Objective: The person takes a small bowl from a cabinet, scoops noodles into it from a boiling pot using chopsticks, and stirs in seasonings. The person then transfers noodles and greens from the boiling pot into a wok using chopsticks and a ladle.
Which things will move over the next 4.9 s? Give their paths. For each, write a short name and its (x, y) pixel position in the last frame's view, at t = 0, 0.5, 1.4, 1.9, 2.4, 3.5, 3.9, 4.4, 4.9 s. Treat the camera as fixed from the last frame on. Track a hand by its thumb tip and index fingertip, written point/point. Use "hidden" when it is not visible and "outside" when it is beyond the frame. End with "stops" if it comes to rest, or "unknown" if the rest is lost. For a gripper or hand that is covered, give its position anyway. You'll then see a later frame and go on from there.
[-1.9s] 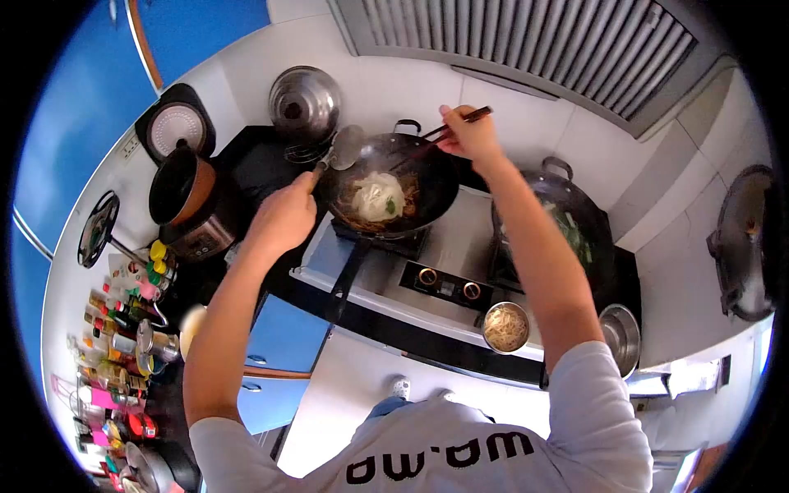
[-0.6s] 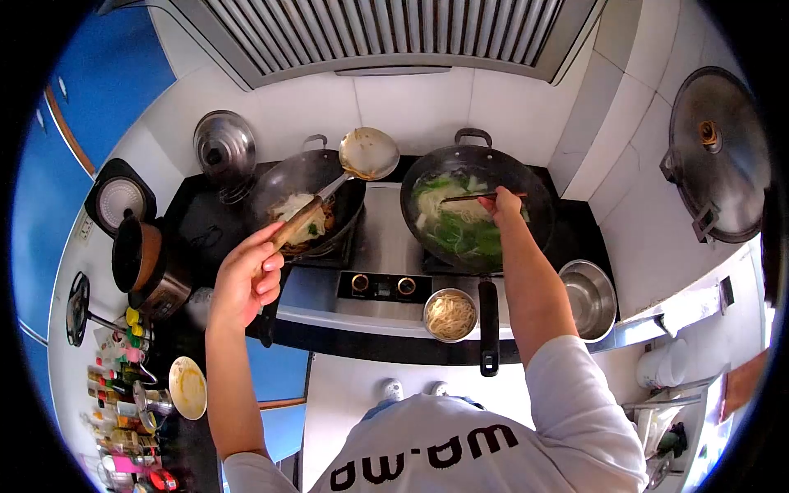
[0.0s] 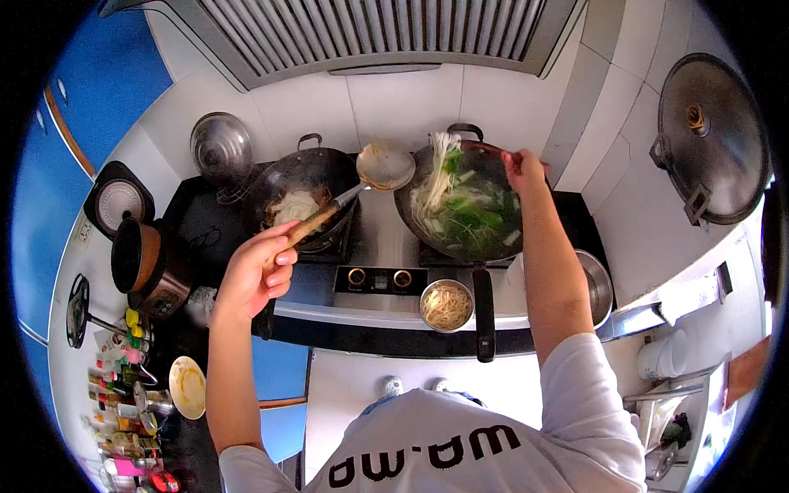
metal ladle with wooden handle: (349, 195) (397, 222) (353, 176) (237, 208) (240, 202) (295, 182) (346, 196) (406, 221) (402, 192)
pair of dark wooden chopsticks: (491, 148) (537, 57) (472, 19) (336, 125) (496, 123) (476, 188) (490, 140) (545, 41) (527, 44)
bunch of white noodles with greens: (439, 170) (471, 87) (393, 62) (270, 188) (288, 212) hidden hidden hidden hidden
bunch of white noodles with greens: hidden hidden hidden hidden hidden (425, 193) (438, 155) (469, 69) (449, 73)
left hand: (282, 239)/(297, 222) (340, 231)/(361, 224) (283, 182)/(315, 179) (226, 241)/(231, 223) (214, 239)/(218, 220) (238, 231)/(257, 208) (279, 230)/(300, 212) (358, 218)/(375, 217) (351, 191)/(372, 189)
right hand: (519, 149)/(511, 152) (567, 62)/(558, 63) (502, 16)/(487, 19) (349, 107)/(350, 110) (497, 104)/(496, 120) (488, 184)/(480, 186) (519, 142)/(513, 144) (578, 50)/(564, 51) (561, 49)/(546, 50)

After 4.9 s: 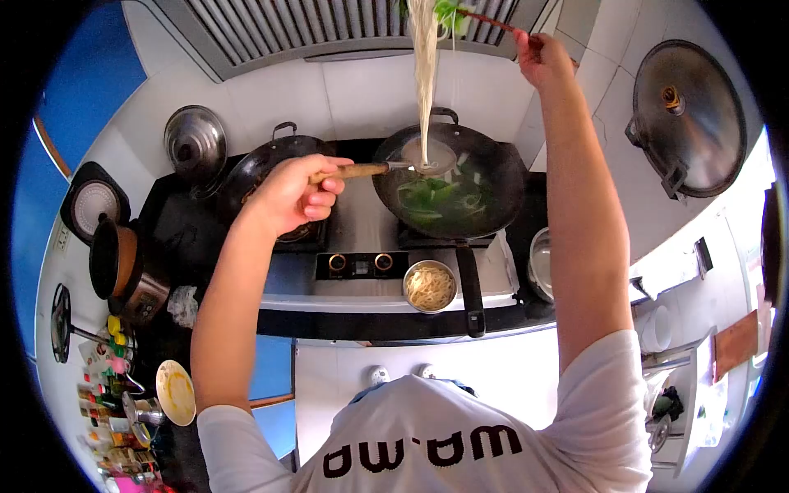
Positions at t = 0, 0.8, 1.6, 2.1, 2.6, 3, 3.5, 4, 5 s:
metal ladle with wooden handle: (386, 168) (212, 208) (219, 184) (249, 165) (358, 142) (341, 149) hidden hidden (322, 185)
pair of dark wooden chopsticks: (505, 27) (299, 132) (305, 139) (518, 124) (491, 164) (448, 169) (456, 157) (487, 170) (466, 143)
bunch of white noodles with greens: (427, 55) (256, 189) (269, 200) stops
left hand: (334, 168)/(355, 166) (209, 236)/(209, 221) (209, 230)/(208, 202) (210, 213)/(214, 195) (291, 188)/(309, 169) (276, 205)/(294, 183) unknown
right hand: (539, 32)/(523, 33) (302, 119)/(304, 123) (299, 131)/(304, 136) (520, 107)/(517, 119) (488, 144)/(485, 149) (464, 154)/(460, 159) (480, 145)/(475, 151) (488, 146)/(486, 154) (491, 135)/(485, 140)

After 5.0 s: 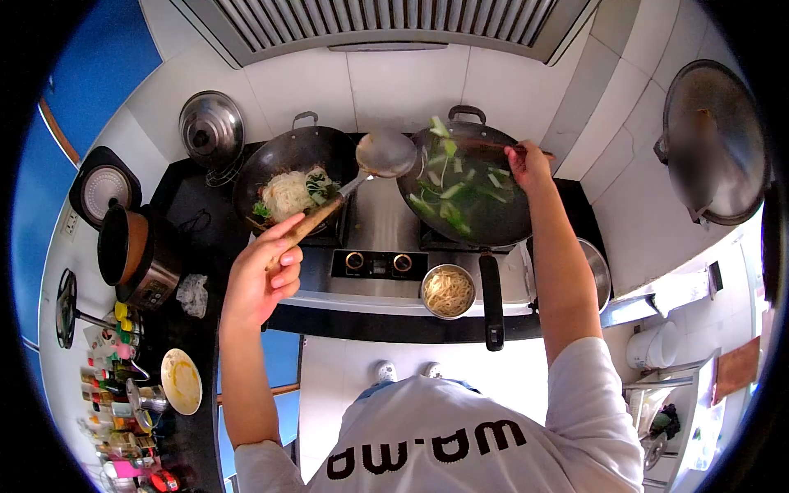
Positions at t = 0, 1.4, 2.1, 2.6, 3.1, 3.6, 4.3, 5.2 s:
metal ladle with wooden handle: (348, 187) (210, 222) (254, 187) (288, 192) (270, 216) (232, 240) (236, 233) (226, 241)
pair of dark wooden chopsticks: (496, 147) (317, 137) (402, 110) (475, 168) (473, 101) (456, 137) (491, 137) (483, 143)
clump of leafy greens: (441, 138) (299, 185) (299, 185) hidden hidden hidden hidden hidden
green vegetable stalk piece: hidden hidden hidden hidden (412, 129) (288, 185) hidden hidden
green vegetable stalk piece: hidden hidden hidden hidden hidden hidden (431, 141) (290, 184)
left hand: (281, 241)/(300, 216) (185, 253)/(193, 236) (206, 249)/(219, 224) (225, 273)/(239, 242) (222, 295)/(232, 267) (199, 323)/(203, 294) (199, 324)/(205, 293) (193, 328)/(198, 299)
right hand: (522, 140)/(515, 145) (318, 105)/(323, 117) (412, 92)/(413, 100) (487, 143)/(489, 153) (481, 81)/(481, 93) (450, 127)/(460, 131) (510, 123)/(509, 130) (490, 123)/(492, 135)

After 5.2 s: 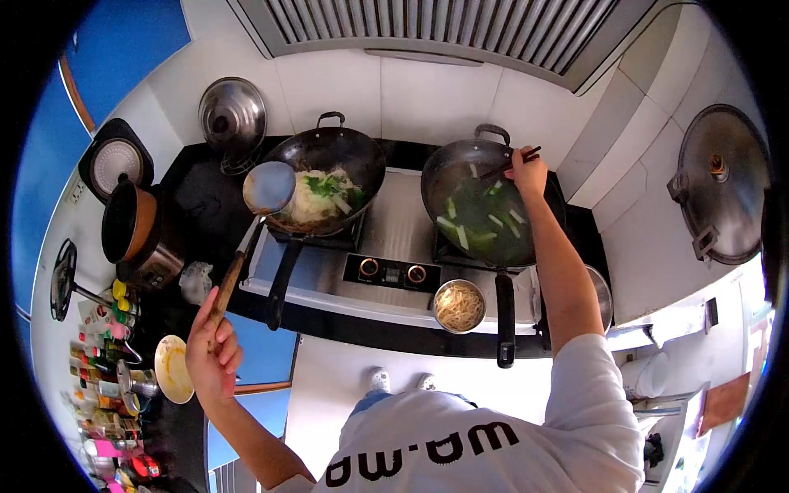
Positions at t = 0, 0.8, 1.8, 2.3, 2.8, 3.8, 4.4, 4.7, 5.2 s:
metal ladle with wooden handle: (249, 234) (235, 244) (257, 240) (256, 245) (253, 245) (246, 245) (257, 236) stops
pair of dark wooden chopsticks: (508, 165) (494, 116) (522, 154) (491, 123) (503, 175) (483, 145) (491, 182) (509, 154) (484, 132)
right hand: (517, 146)/(517, 158) (482, 109)/(489, 119) (523, 136)/(527, 146) (473, 114)/(480, 124) (515, 156)/(513, 166) (479, 134)/(486, 140) (502, 160)/(502, 172) (511, 137)/(509, 147) (474, 123)/(474, 136)

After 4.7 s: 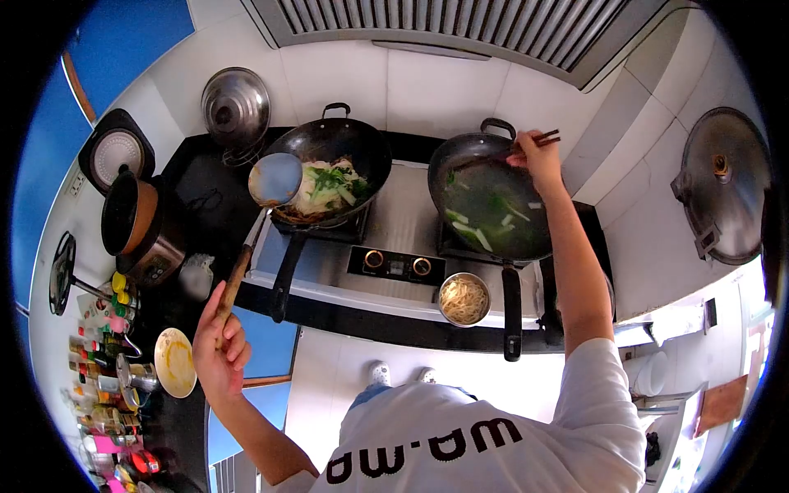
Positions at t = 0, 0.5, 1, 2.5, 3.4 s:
metal ladle with wooden handle: (255, 228) (257, 228) (281, 217) (268, 225) (287, 217)
pair of dark wooden chopsticks: (518, 148) (495, 125) (509, 188) (481, 113) (518, 199)
green vegetable stalk piece: hidden (470, 227) (470, 213) (345, 175) hidden
left hand: (213, 318)/(220, 286) (214, 318)/(220, 286) (227, 306)/(235, 273) (223, 313)/(229, 281) (236, 303)/(244, 271)
right hand: (520, 132)/(517, 142) (486, 116)/(485, 129) (520, 166)/(518, 179) (478, 105)/(478, 116) (534, 185)/(531, 191)

